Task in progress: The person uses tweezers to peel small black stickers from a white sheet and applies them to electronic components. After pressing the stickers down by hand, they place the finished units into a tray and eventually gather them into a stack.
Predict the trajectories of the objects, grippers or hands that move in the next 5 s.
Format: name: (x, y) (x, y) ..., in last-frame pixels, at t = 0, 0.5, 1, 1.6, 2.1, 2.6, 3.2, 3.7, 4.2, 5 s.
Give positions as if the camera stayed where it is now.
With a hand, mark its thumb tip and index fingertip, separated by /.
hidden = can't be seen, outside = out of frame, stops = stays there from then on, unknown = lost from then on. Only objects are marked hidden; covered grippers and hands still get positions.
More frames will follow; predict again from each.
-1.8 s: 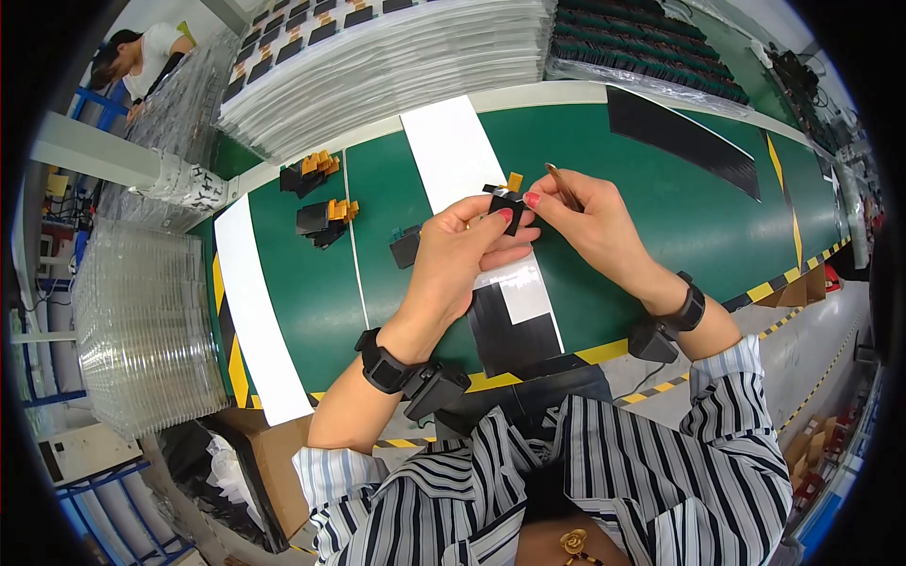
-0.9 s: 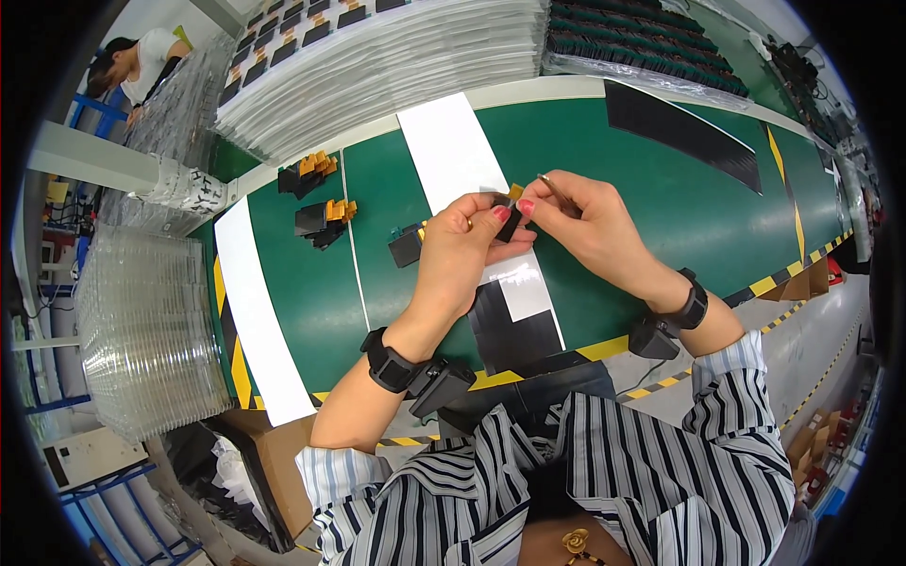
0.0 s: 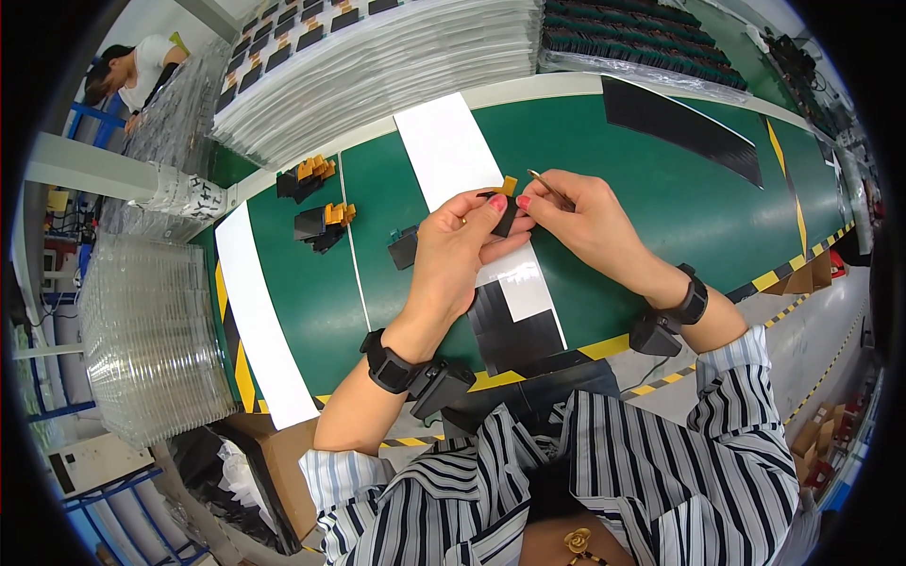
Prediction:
metal tweezers: (546, 187) (545, 187) (559, 207) (573, 205) (573, 213) (567, 192) (564, 234) (567, 228) (577, 230) (596, 195)
black display component with orange ribbon: (504, 214) (500, 212) (497, 198) (515, 199) (517, 204) (525, 218) (570, 186) stops
black display component with orange ribbon: (403, 250) (403, 250) (403, 250) (403, 250) (403, 250) (403, 250) (403, 250) (403, 250) (393, 264) (478, 198)
small black sticker strip: hidden hidden hidden hidden hidden hidden hidden (518, 294) (521, 295) (516, 246)
left hand: (498, 202)/(508, 195) (488, 193)/(502, 195) (477, 195)/(486, 178) (492, 198)/(491, 179) (506, 209)/(501, 196) (508, 210)/(516, 203) (486, 345)/(482, 308) (478, 339)/(473, 301) (395, 274)/(388, 251) (473, 201)/(473, 181)
right hand: (531, 201)/(531, 206) (533, 200)/(533, 200) (527, 206)/(521, 184) (534, 200)/(531, 189) (534, 206)/(532, 197) (534, 200)/(528, 196) (562, 207)/(553, 229) (569, 199)/(554, 219) (582, 199)/(563, 216) (608, 187)/(614, 170)

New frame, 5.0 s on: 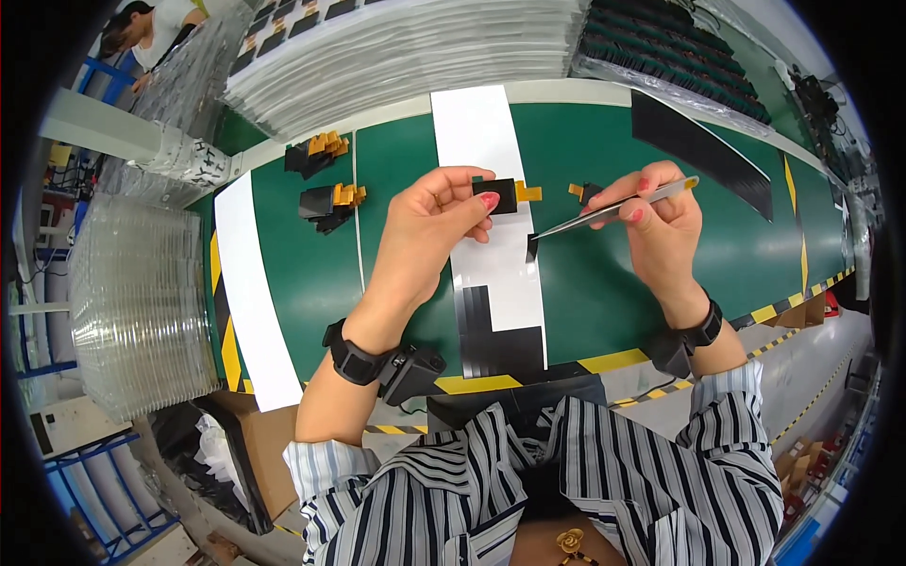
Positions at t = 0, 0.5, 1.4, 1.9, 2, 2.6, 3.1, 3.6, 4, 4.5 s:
metal tweezers: (617, 208) (609, 194) (610, 182) (619, 188) (618, 197) (608, 183) (605, 184) (609, 203) (610, 185) (609, 183)
black display component with orange ribbon: (497, 195) (508, 209) (511, 216) (507, 215) (502, 211) (513, 221) (512, 220) (503, 209) (514, 223) (524, 222)
small black sticker strip: (531, 249) (529, 233) (533, 223) (546, 218) (547, 245) (534, 227) (533, 225) (538, 261) (537, 230) (537, 226)
left hand: (490, 198)/(491, 177) (503, 210)/(507, 189) (509, 219)/(513, 200) (503, 214)/(508, 195) (500, 212)/(505, 193) (510, 220)/(514, 201) (510, 221)/(514, 202) (498, 210)/(500, 193) (511, 222)/(515, 205) unknown
right hand: (632, 202)/(638, 186) (623, 180)/(627, 170) (627, 169)/(629, 165) (638, 173)/(636, 165) (641, 177)/(639, 169) (626, 167)/(625, 165) (624, 166)/(623, 164) (634, 186)/(630, 181) (628, 168)/(627, 165) (627, 164)/(625, 163)

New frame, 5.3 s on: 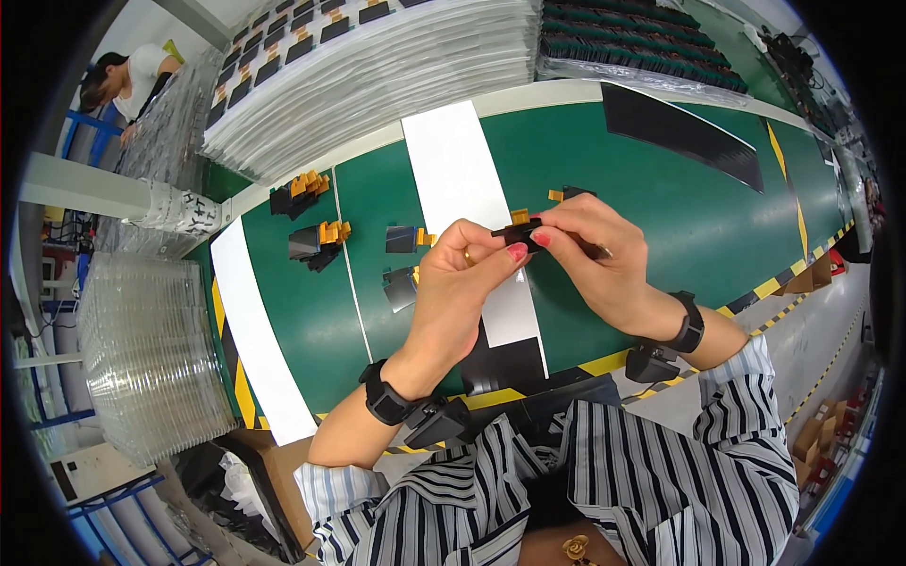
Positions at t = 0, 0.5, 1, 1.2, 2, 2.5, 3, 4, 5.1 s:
metal tweezers: (597, 250) (591, 251) (577, 255) (572, 256) (551, 262) (593, 201) (594, 200) (590, 188) (585, 231)
black display component with orange ribbon: (521, 235) (522, 235) (582, 199) stops
black display component with orange ribbon: (401, 289) (401, 289) (401, 289) (401, 289) (401, 289) (442, 217) (481, 224) (497, 245) (511, 233)
small black sticker strip: hidden hidden hidden hidden (491, 318) (512, 256) (509, 249) (520, 244) (508, 224)
left hand: (512, 245)/(501, 237) (501, 247)/(496, 235) (499, 246)/(494, 218) (480, 248)/(478, 230) (437, 333)/(426, 304) (450, 229)/(447, 214) (472, 231)/(474, 206) (492, 251)/(494, 229) (506, 243)/(490, 241)
right hand: (544, 234)/(541, 217) (544, 238)/(540, 229) (600, 178)/(587, 173) (608, 187)/(596, 180) (561, 229)/(541, 246) (624, 180)/(605, 161) (619, 185)/(615, 170) (618, 163)/(606, 151) (538, 232)/(531, 221)

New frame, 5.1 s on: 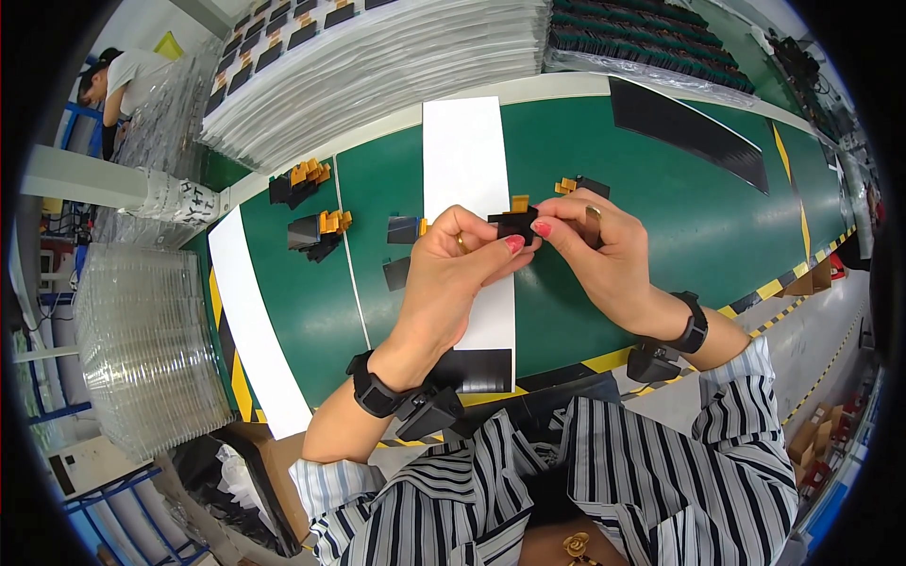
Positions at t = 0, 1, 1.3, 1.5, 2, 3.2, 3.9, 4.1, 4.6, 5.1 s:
metal tweezers: (592, 226) (645, 189) (659, 178) (584, 258) (551, 240) (597, 203) (598, 188) (597, 185) (595, 183) (604, 230)
white sheet of black stickers: (470, 243) (470, 243) (470, 243) (486, 237) (505, 228) (478, 243) stops
black display component with orange ribbon: (517, 226) (589, 182) (581, 192) stops
black display component with orange ribbon: (398, 273) (398, 273) (398, 273) (398, 273) (398, 273) (449, 226) (493, 218) (496, 222) (499, 226) (512, 212)
small black sticker strip: hidden hidden hidden hidden (491, 302) (525, 258) (515, 230) (517, 228) (521, 228) (512, 197)
left hand: (512, 236)/(496, 233) (504, 237)/(510, 218) (461, 295)/(457, 266) (475, 355)/(465, 330) (504, 353)/(485, 329) (442, 230)/(435, 210) (478, 218)/(477, 200) (481, 222)/(480, 204) (484, 226)/(482, 208) (502, 229)/(491, 221)
right hand: (545, 226)/(537, 214) (600, 172)/(593, 171) (633, 152)/(612, 168) (590, 193)/(556, 246) (546, 228)/(542, 238) (622, 179)/(605, 166) (622, 170)/(621, 165) (623, 166)/(621, 162) (618, 161)/(615, 153) (560, 220)/(550, 204)

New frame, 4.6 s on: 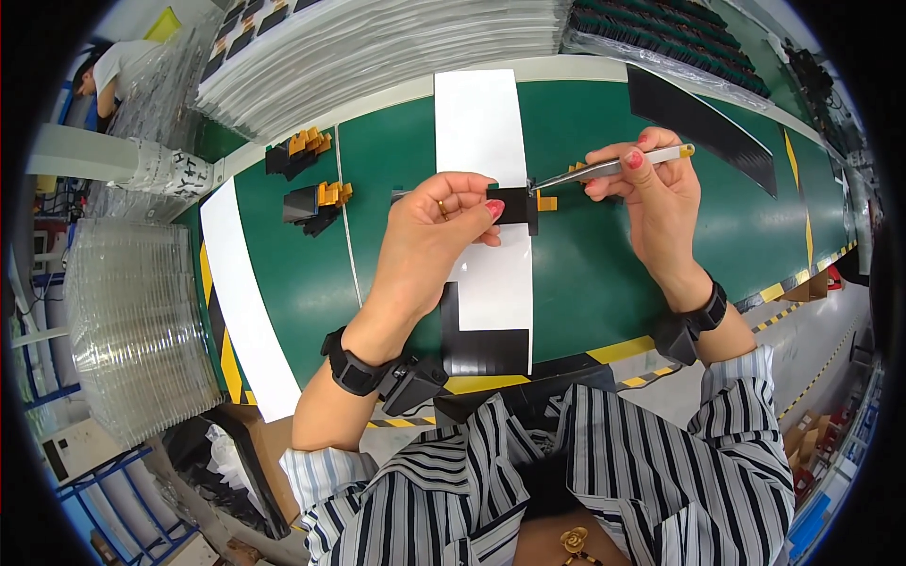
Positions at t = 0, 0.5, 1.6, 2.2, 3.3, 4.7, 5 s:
metal tweezers: (613, 167) (621, 216) (592, 240) (609, 182) (545, 216) (614, 168) (614, 171)
black display component with orange ribbon: (510, 205) (525, 191) (539, 220) (598, 176) (599, 168) stops
black display component with orange ribbon: (399, 197) (399, 197) (399, 197) (399, 197) (399, 197) (499, 211) (496, 213)
small black sticker strip: (532, 208) (523, 175) hidden hidden hidden hidden hidden
small black sticker strip: hidden hidden hidden hidden (480, 272) (521, 218) (524, 223)
left hand: (493, 204)/(491, 186) (513, 208)/(501, 199) (523, 229)/(528, 216) (497, 205)/(501, 179) (457, 343)/(448, 309) (491, 214)/(500, 191) (488, 215)/(498, 193)
right hand: (639, 146)/(635, 137) (576, 202)/(566, 185) (567, 218)/(561, 209) (614, 182)/(605, 161) (556, 189)/(538, 194) (628, 159)/(634, 141) (634, 158)/(637, 141)

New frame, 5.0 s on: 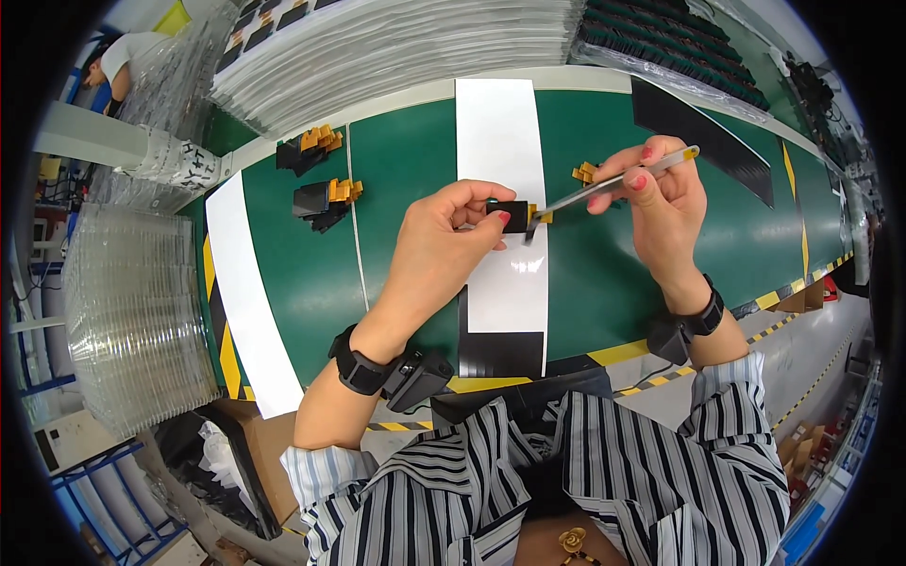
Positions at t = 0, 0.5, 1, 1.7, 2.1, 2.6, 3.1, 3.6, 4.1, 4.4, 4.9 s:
metal tweezers: (620, 181) (610, 177) (610, 174) (603, 232) (605, 225) (602, 236) (610, 215) (616, 199) (603, 203) (600, 191) hidden
black display component with orange ribbon: (508, 216) (513, 222) (515, 225) (521, 202) (529, 211) (537, 211) (572, 191) (599, 180) (597, 181) (608, 182) (600, 166)
small black sticker strip: (532, 228) (532, 232) (533, 230) (520, 189) (527, 197) hidden hidden hidden hidden hidden hidden
left hand: (497, 219)/(507, 198) (507, 223)/(514, 205) (506, 227)/(515, 209) (511, 210)/(503, 203) (520, 215)/(510, 209) (516, 216)/(509, 204) (517, 226)/(519, 203) (508, 224)/(513, 199) (552, 220)/(560, 172) (585, 186)/(605, 151) (589, 172)/(599, 145)
right hand: (639, 169)/(642, 154) (626, 163)/(627, 153) (626, 159)/(627, 152) (564, 210)/(555, 192) (559, 211)/(551, 197) (557, 216)/(556, 207) (590, 187)/(587, 175) (612, 207)/(617, 184) (613, 200)/(610, 177) (613, 196)/(608, 170) (615, 187)/(611, 155)

